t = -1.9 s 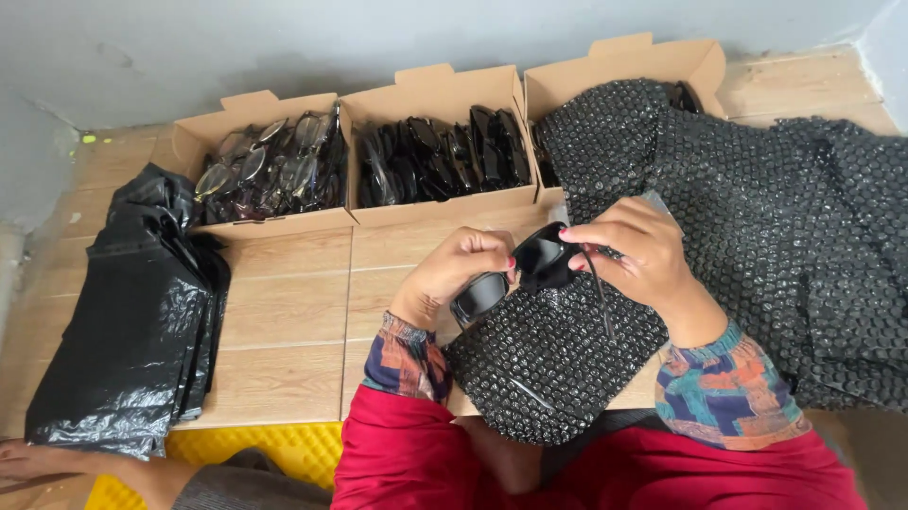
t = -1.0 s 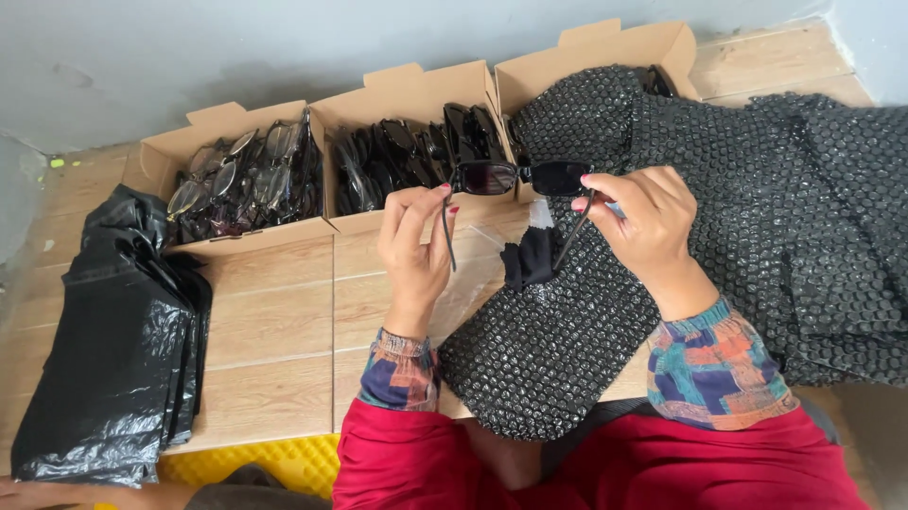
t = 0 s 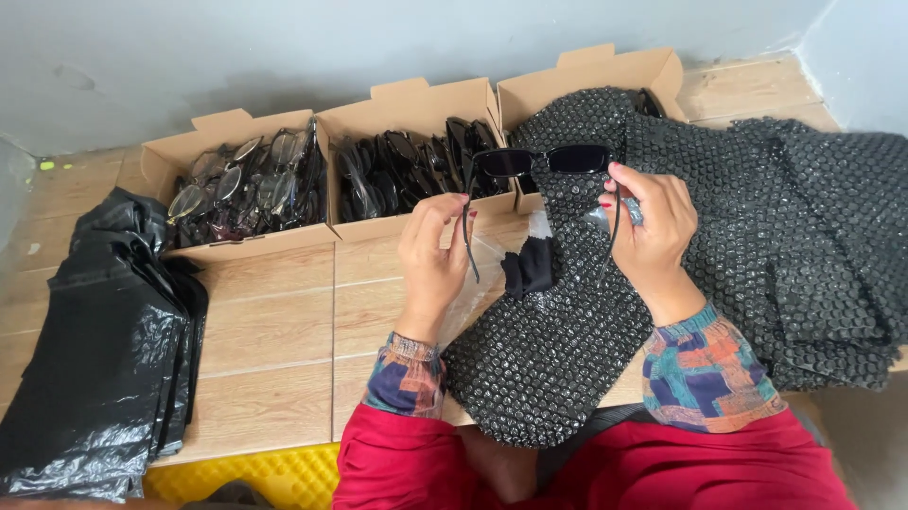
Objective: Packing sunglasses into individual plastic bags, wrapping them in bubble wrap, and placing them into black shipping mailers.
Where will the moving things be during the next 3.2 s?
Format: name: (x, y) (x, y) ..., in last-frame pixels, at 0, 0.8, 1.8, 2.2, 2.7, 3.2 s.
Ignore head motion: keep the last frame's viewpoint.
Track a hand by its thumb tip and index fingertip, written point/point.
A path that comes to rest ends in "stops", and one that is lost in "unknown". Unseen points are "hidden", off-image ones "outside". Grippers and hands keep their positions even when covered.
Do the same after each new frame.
black sunglasses: (541, 162) (534, 169) (517, 176) (489, 304) outside outside
left hand: (471, 206)/(465, 208) (485, 218)/(481, 219) (434, 199)/(433, 185) (417, 342)/(404, 319) outside outside
right hand: (600, 195)/(610, 164) (609, 181)/(610, 153) (572, 209)/(581, 187) (561, 302)/(560, 273) outside outside

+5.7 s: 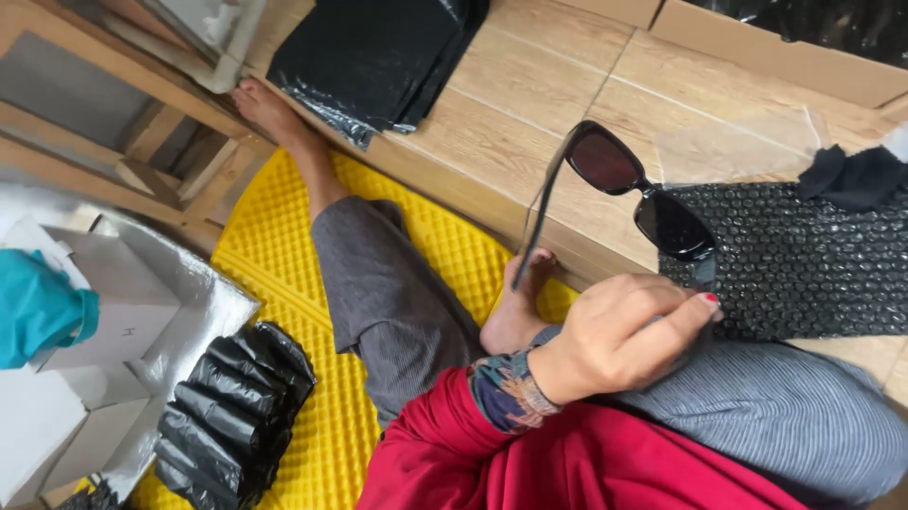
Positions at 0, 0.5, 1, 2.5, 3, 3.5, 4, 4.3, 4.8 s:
black sunglasses: (643, 190) (635, 219) (748, 252) (660, 223) (665, 251) (632, 254) (633, 259) (627, 257) (659, 260)
left hand: (695, 327)/(711, 305) (757, 317)/(761, 306) (632, 223)/(630, 224) (559, 175)/(580, 166) (560, 185)/(577, 189) (548, 184)/(565, 191) (549, 185)/(564, 194) (550, 186)/(564, 194) (564, 191)/(581, 199)

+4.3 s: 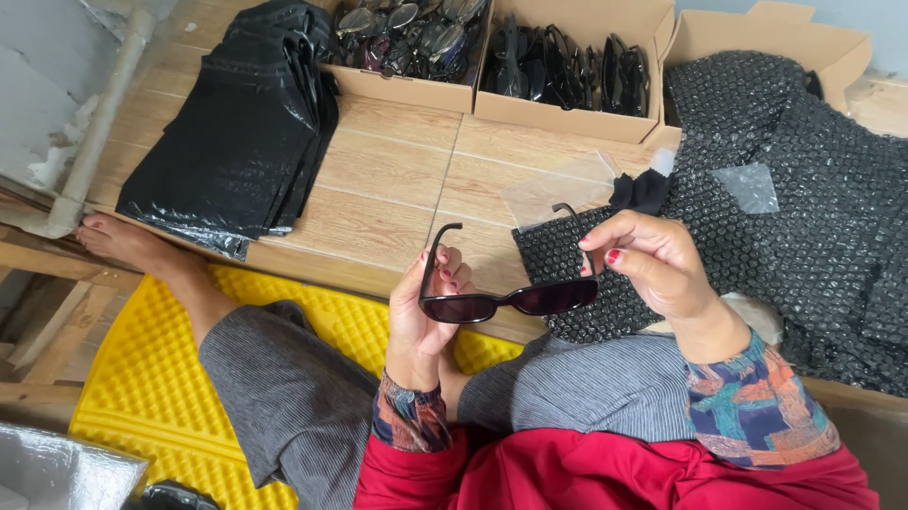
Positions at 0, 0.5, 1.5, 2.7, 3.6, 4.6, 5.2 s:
black sunglasses: (506, 300) (532, 296) (549, 306) (564, 258) (638, 164) (687, 125) (676, 137)
clear plastic bag: (559, 190) (559, 190) (559, 190) (559, 190) (573, 167) (560, 168) (565, 168)
left hand: (428, 255)/(442, 259) (440, 257)/(456, 261) (491, 288)/(495, 261) (538, 257)/(551, 245) (584, 129)/(584, 135) (567, 129)/(574, 132) (582, 140)/(575, 132)
right hand: (609, 258)/(588, 247) (621, 242)/(599, 231) (603, 246)/(574, 224) (617, 226)/(601, 224) (697, 138)/(677, 122) (739, 133)/(735, 114) (732, 135)/(731, 112)

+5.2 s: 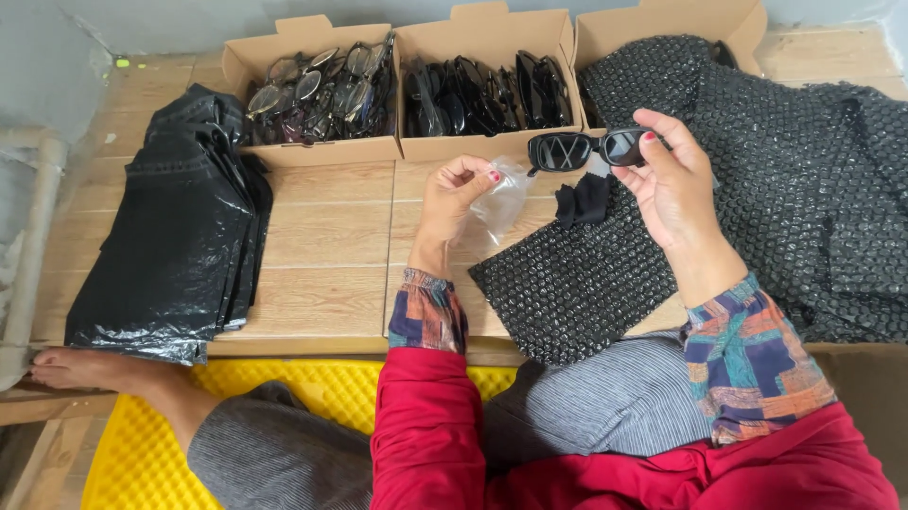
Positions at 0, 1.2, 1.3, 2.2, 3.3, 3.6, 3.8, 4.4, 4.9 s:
black sunglasses: (594, 149) (566, 171) (562, 173) (503, 201) (536, 169) (534, 215) (527, 192) (522, 181) (454, 190)
clear plastic bag: (499, 198) (511, 211) (511, 213) (507, 198) (540, 165) (539, 215) (534, 192) (525, 179) (460, 189)
left hand: (505, 173)/(496, 166) (532, 199)/(527, 176) (532, 199)/(527, 175) (521, 179)/(515, 163) (490, 171)/(490, 157) (494, 167)/(498, 170) (475, 159)/(477, 166) (466, 155)/(478, 173) (415, 175)/(418, 184)
right hand: (645, 137)/(638, 114) (619, 147)/(620, 124) (611, 148)/(621, 131) (517, 198)/(530, 173) (621, 139)/(614, 125) (627, 133)/(609, 140) (625, 137)/(590, 144) (589, 156)/(578, 159) (585, 181)/(575, 179)

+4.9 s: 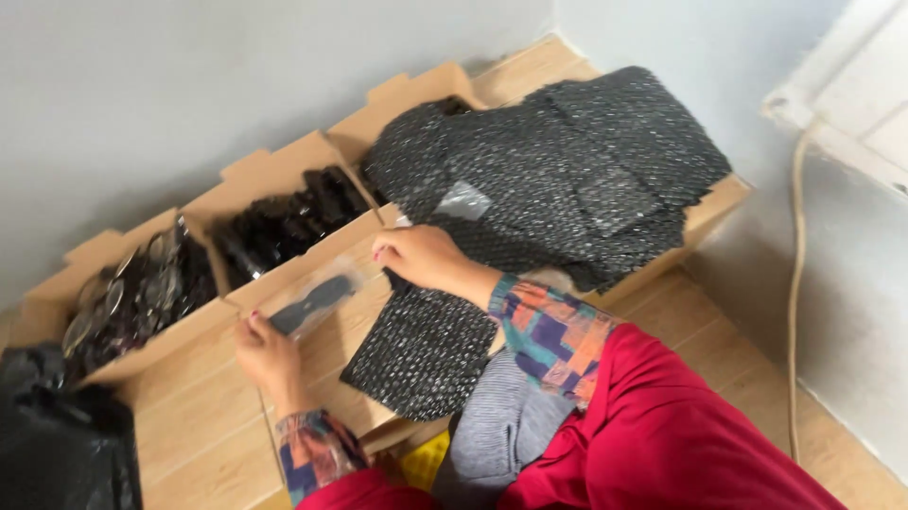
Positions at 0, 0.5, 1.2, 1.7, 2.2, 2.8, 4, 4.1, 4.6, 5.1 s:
black sunglasses: (311, 303) (298, 315) (298, 320) (298, 320) (312, 302) (327, 260) (323, 391) stops
clear plastic bag: (315, 300) (303, 311) (298, 319) (298, 319) (315, 298) (331, 256) (325, 387) (325, 391) (329, 382) (328, 390)
small black bubble wrap sheet: (610, 191) (610, 191) (612, 149) (412, 289) (283, 394) (234, 431) (277, 417) (277, 418) (285, 402) (287, 405)
left hand: (256, 315)/(266, 320) (358, 292)/(358, 283) (514, 261)/(492, 243) (385, 298)/(329, 273) (235, 417)/(202, 397) (253, 481)/(237, 468) (305, 473)/(315, 449) (301, 476)/(308, 453) (311, 474)/(313, 458) (317, 472)/(314, 456)
right hand: (380, 256)/(375, 256) (552, 182)/(555, 169) (632, 135)/(624, 135) (458, 358)/(459, 347) (347, 277)/(351, 277) (352, 232)/(347, 223) (324, 353)/(302, 341) (322, 359)/(301, 343) (313, 343)/(303, 326) (301, 364)/(310, 361)

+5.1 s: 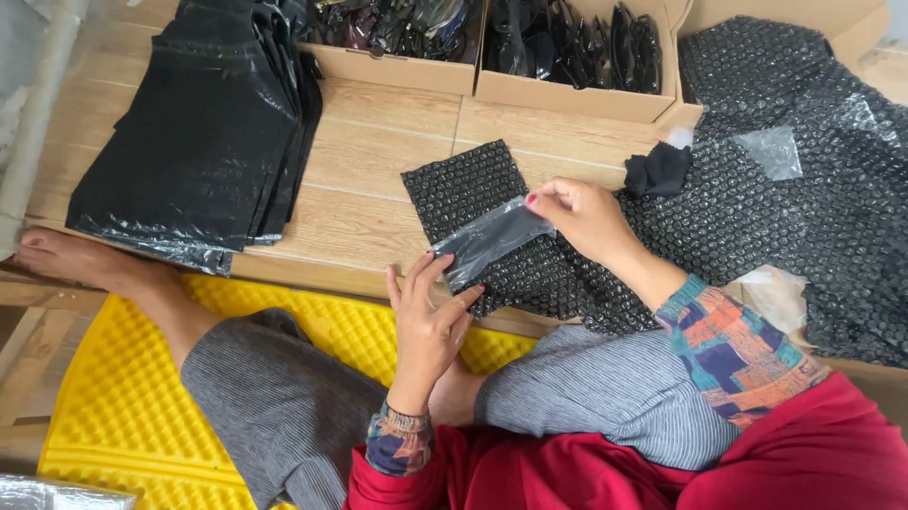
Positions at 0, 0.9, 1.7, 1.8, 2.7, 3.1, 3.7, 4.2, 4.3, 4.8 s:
small black bubble wrap sheet: (487, 229) (491, 211) (489, 202) (489, 203) (498, 177) (496, 181) (521, 201) (536, 182) (532, 188) (481, 209)
left hand: (467, 305)/(481, 292) (456, 247)/(446, 257) (479, 265)/(453, 226) (464, 268)/(452, 221) (448, 182)/(405, 143) (492, 202)/(463, 198) (501, 198)/(483, 183) (550, 222)/(527, 180) (536, 228)/(517, 195) (205, 276)/(184, 261)
right hand: (532, 204)/(528, 206) (554, 234)/(537, 207) (546, 235)/(534, 211) (539, 221)/(530, 208) (520, 206)/(515, 164) (515, 200)/(522, 179) (531, 198)/(524, 172) (539, 187)/(551, 157) (545, 176)/(554, 141) (300, 266)/(270, 248)

